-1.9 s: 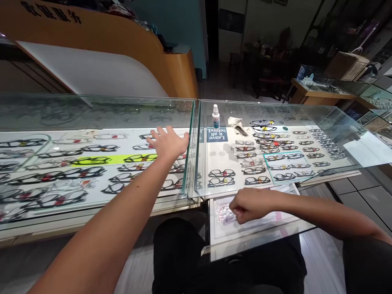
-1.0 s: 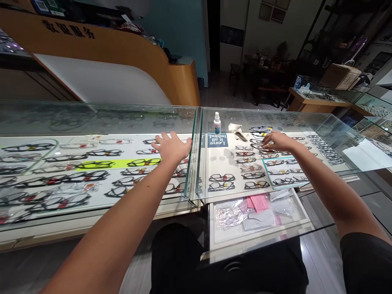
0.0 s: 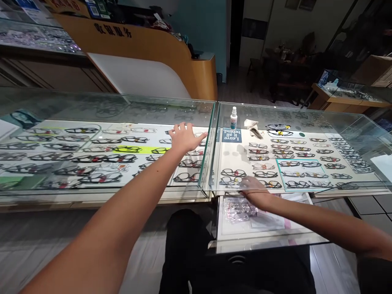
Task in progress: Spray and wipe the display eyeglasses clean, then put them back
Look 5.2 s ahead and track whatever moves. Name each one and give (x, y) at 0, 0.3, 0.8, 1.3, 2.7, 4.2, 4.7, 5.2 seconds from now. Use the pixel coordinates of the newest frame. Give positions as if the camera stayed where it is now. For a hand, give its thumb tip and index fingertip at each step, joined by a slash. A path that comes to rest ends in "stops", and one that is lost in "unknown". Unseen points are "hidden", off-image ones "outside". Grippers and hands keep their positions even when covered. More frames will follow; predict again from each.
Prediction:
dark eyeglasses with red tag: (240, 186) (233, 163) stops
black eyeglasses with yellow tags: (280, 130) (280, 130) (280, 130) (280, 130) (278, 127) (231, 155) (232, 152) (233, 150)
right hand: (241, 190)/(241, 192) (237, 166)/(236, 168) (233, 164)/(234, 165) (232, 165)/(233, 162) (279, 130)/(279, 130) (234, 158)/(231, 160) unknown

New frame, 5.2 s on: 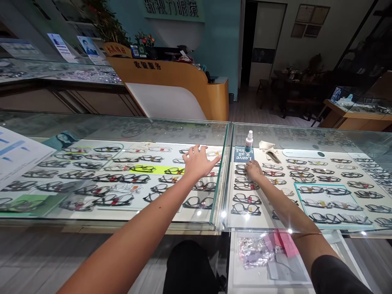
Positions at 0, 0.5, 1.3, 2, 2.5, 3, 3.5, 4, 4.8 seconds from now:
hinged glass display door: hidden hidden (306, 273) (300, 209) (299, 213) (300, 220) stops
white drawer with pink cloths: hidden hidden hidden hidden hidden hidden hidden (150, 235) (135, 275)
hinged glass display door: hidden hidden hidden hidden hidden (85, 216) (85, 216) (85, 216) outside
left hand: (218, 154)/(206, 148) (219, 153)/(207, 147) (220, 152)/(208, 147) (219, 152)/(208, 147) (217, 158)/(207, 149) (212, 162)/(212, 156) (163, 234)/(170, 236) (167, 250)/(165, 256) (159, 287)/outside
right hand: (240, 169)/(241, 163) (238, 193)/(237, 195) (283, 260)/(282, 237) (269, 214)/(264, 190) (265, 221)/(267, 192) (267, 220)/(268, 190) (264, 217)/(264, 186) (262, 215)/(264, 188) (265, 215)/(265, 188)

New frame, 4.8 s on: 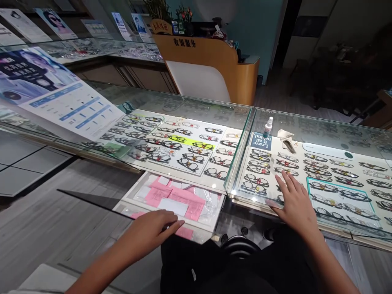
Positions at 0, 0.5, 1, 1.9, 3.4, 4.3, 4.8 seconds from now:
white cleaning cloth: (285, 136) (285, 136) (285, 136) (285, 136) (295, 133) stops
hinged glass display door: (141, 212) (133, 234) stops
bunch of black eyeglasses with orange tags: (218, 167) (218, 167) (220, 169) (211, 179) (271, 171) (265, 170) (265, 170)
left hand: (185, 218)/(169, 232) (202, 203)/(196, 207) (218, 175)/(218, 172) (207, 185)/(208, 184) (267, 178)/(260, 175) (204, 210)/(202, 208) (224, 153)/(226, 152)
right hand: (270, 197)/(274, 174) (272, 198)/(277, 173) (274, 200)/(279, 174) (270, 197)/(275, 173) (297, 135)/(292, 133) (295, 136)/(293, 133) (297, 138)/(295, 134)

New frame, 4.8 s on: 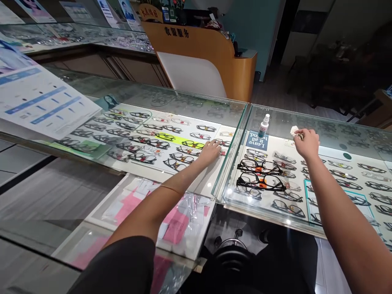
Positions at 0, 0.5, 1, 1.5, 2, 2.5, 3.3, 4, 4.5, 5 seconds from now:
small spray bottle: (264, 126) (264, 126) (264, 126) (264, 126) (264, 126) (264, 126) (298, 128) (301, 132) (303, 134) (305, 136)
white cleaning cloth: (295, 131) (295, 132) (294, 132) (293, 132) (296, 135) (299, 138) (289, 136) (292, 133) stops
bunch of thin eyeglasses with red tags: (221, 147) (222, 147) (220, 147) (196, 188) (198, 195) (203, 210) (260, 150) stops
left hand: (218, 153)/(220, 152) (221, 149)/(221, 151) (219, 151)/(219, 153) (201, 184)/(194, 188) unknown
right hand: (295, 138)/(293, 134) (295, 139)/(294, 135) (293, 138)/(291, 135) (290, 135)/(290, 133) (276, 130)/(274, 128) (262, 131)/(261, 118) (291, 127)/(288, 126) (292, 124)/(298, 126) (290, 124)/(299, 133) (292, 129)/(300, 138)

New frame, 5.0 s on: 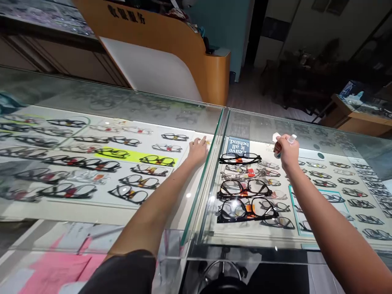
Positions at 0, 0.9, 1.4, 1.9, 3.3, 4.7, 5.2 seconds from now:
small spray bottle: (289, 145) (302, 149) (304, 154) (301, 152) (296, 150) (285, 146) (286, 146)
white cleaning cloth: (277, 140) (272, 142) (269, 140) (270, 140) (275, 141) stops
clear eyeglasses with yellow tag: (204, 142) (189, 169) hidden hidden (242, 143) stops
bunch of dark round eyeglasses: (138, 182) (138, 182) (138, 182) (138, 182) (138, 182) (153, 177) (157, 180)
left hand: (206, 149)/(209, 144) (188, 173)/(192, 163) unknown
right hand: (275, 135)/(283, 144) (269, 133)/(275, 140) (266, 133)/(270, 139) (266, 133)/(270, 139) (271, 132)/(278, 138) (275, 133)/(283, 142) (275, 134)/(283, 141)

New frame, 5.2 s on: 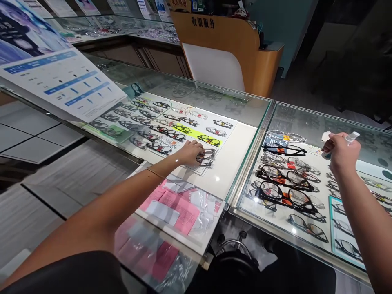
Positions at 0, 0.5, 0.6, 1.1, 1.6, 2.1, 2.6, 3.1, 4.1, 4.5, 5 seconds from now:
small spray bottle: (346, 144) (341, 142) (340, 142) stops
bunch of dark round eyeglasses: (205, 156) (203, 160) (201, 161) (188, 205) (194, 207) (227, 153) (225, 149) (225, 149) (228, 147) (229, 146) (225, 146)
left hand: (199, 162)/(201, 156) (197, 164)/(200, 159) (196, 167)/(197, 161) (179, 211)/(186, 203) (175, 212)/(192, 195) (217, 158)/(221, 148) (217, 161)/(226, 147) (220, 157)/(225, 145) (220, 153)/(215, 154) (215, 162)/(213, 165) (186, 223)/(189, 223)
right hand: (326, 135)/(336, 144) (323, 135)/(334, 141) (323, 135)/(333, 139) (319, 130)/(329, 140) (318, 127)/(327, 139) (317, 129)/(326, 139) stops

